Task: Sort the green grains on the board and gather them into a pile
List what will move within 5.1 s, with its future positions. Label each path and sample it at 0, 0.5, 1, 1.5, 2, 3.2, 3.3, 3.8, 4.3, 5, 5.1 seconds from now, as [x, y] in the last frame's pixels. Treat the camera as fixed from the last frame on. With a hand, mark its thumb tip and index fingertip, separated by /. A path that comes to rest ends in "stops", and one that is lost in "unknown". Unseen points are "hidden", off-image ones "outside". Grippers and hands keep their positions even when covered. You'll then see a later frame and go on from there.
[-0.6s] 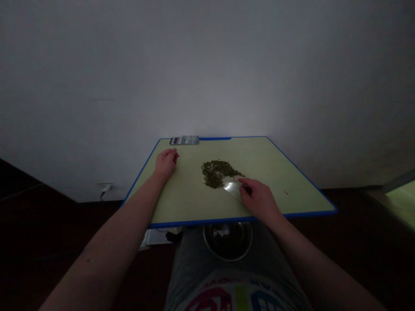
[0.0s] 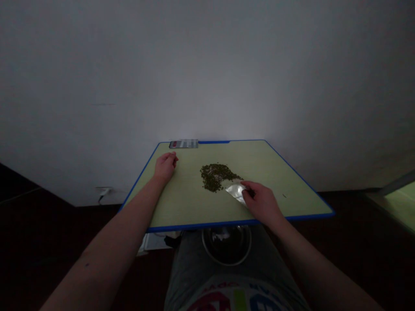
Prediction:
clear plastic protractor: [237, 193] [240, 186] [235, 186] [231, 187] [230, 186] [233, 184] [231, 185] [231, 186] [230, 186] [230, 182] [230, 183]
right hand: [245, 191]/[241, 183] [247, 186]/[243, 179] [242, 186]/[237, 179] [240, 187]/[234, 180] [241, 187]/[235, 180] [239, 184]/[234, 177] [239, 184]/[233, 177] [239, 186]/[234, 179] [238, 186]/[231, 179] [238, 180]/[232, 175] [238, 181]/[232, 175]

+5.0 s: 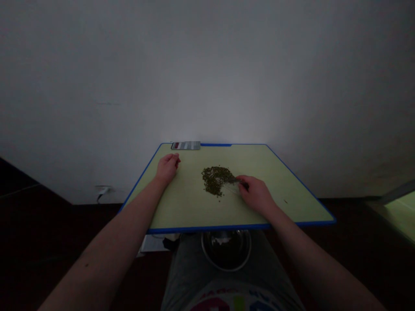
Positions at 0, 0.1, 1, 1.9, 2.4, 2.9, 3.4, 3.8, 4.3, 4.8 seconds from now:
clear plastic protractor: [233, 186] [233, 187] [233, 188] [235, 188] [232, 189] [230, 190] [222, 189] [216, 194] [214, 203] [219, 207]
right hand: [241, 185]/[235, 179] [241, 185]/[235, 179] [241, 187]/[234, 180] [243, 187]/[237, 181] [239, 187]/[233, 181] [239, 189]/[232, 184] [229, 186]/[221, 181] [223, 190]/[213, 185] [222, 196]/[211, 192] [228, 200]/[218, 194]

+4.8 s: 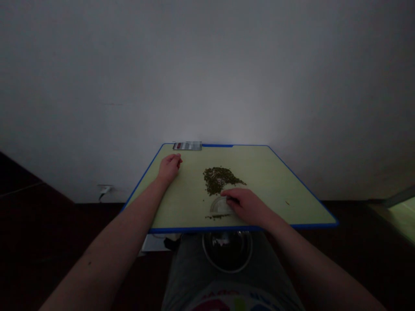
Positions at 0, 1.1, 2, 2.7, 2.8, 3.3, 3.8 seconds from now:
clear plastic protractor: [220, 207] [233, 217] [223, 194] [204, 205] [206, 206] [219, 214] [230, 216]
right hand: [230, 201]/[220, 195] [243, 211]/[233, 207] [233, 193]/[224, 188] [211, 196]/[201, 195] [213, 199]/[202, 197] [227, 207]/[215, 203] [239, 208]/[227, 204]

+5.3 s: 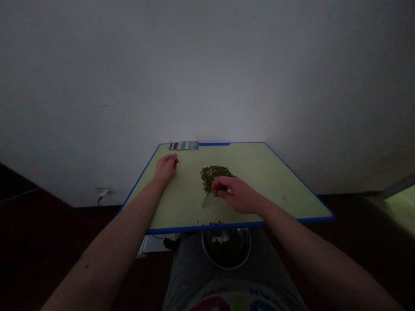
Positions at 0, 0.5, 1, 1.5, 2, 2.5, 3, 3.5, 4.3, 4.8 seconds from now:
clear plastic protractor: [209, 199] [193, 217] [211, 216] [223, 215] [232, 216] [237, 215] [240, 215] [247, 216] [226, 189] [225, 188]
right hand: [221, 193]/[212, 193] [192, 207]/[184, 213] [212, 205]/[202, 210] [226, 205]/[215, 208] [236, 207]/[225, 207] [244, 209]/[234, 205] [247, 210]/[238, 205] [253, 210]/[244, 206] [234, 187]/[227, 182] [233, 187]/[225, 182]

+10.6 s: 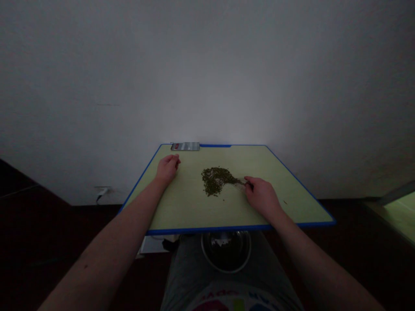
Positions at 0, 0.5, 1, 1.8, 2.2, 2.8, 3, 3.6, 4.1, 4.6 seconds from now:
clear plastic protractor: [241, 186] [232, 186] [243, 188] [244, 187] [241, 188] [228, 189] stops
right hand: [247, 184]/[244, 178] [238, 185]/[232, 179] [251, 187]/[246, 181] [252, 185]/[248, 179] [249, 187]/[244, 181] [237, 186]/[229, 182] [238, 189]/[230, 185] [239, 192]/[232, 187] [243, 190]/[237, 185] [240, 188]/[234, 182]

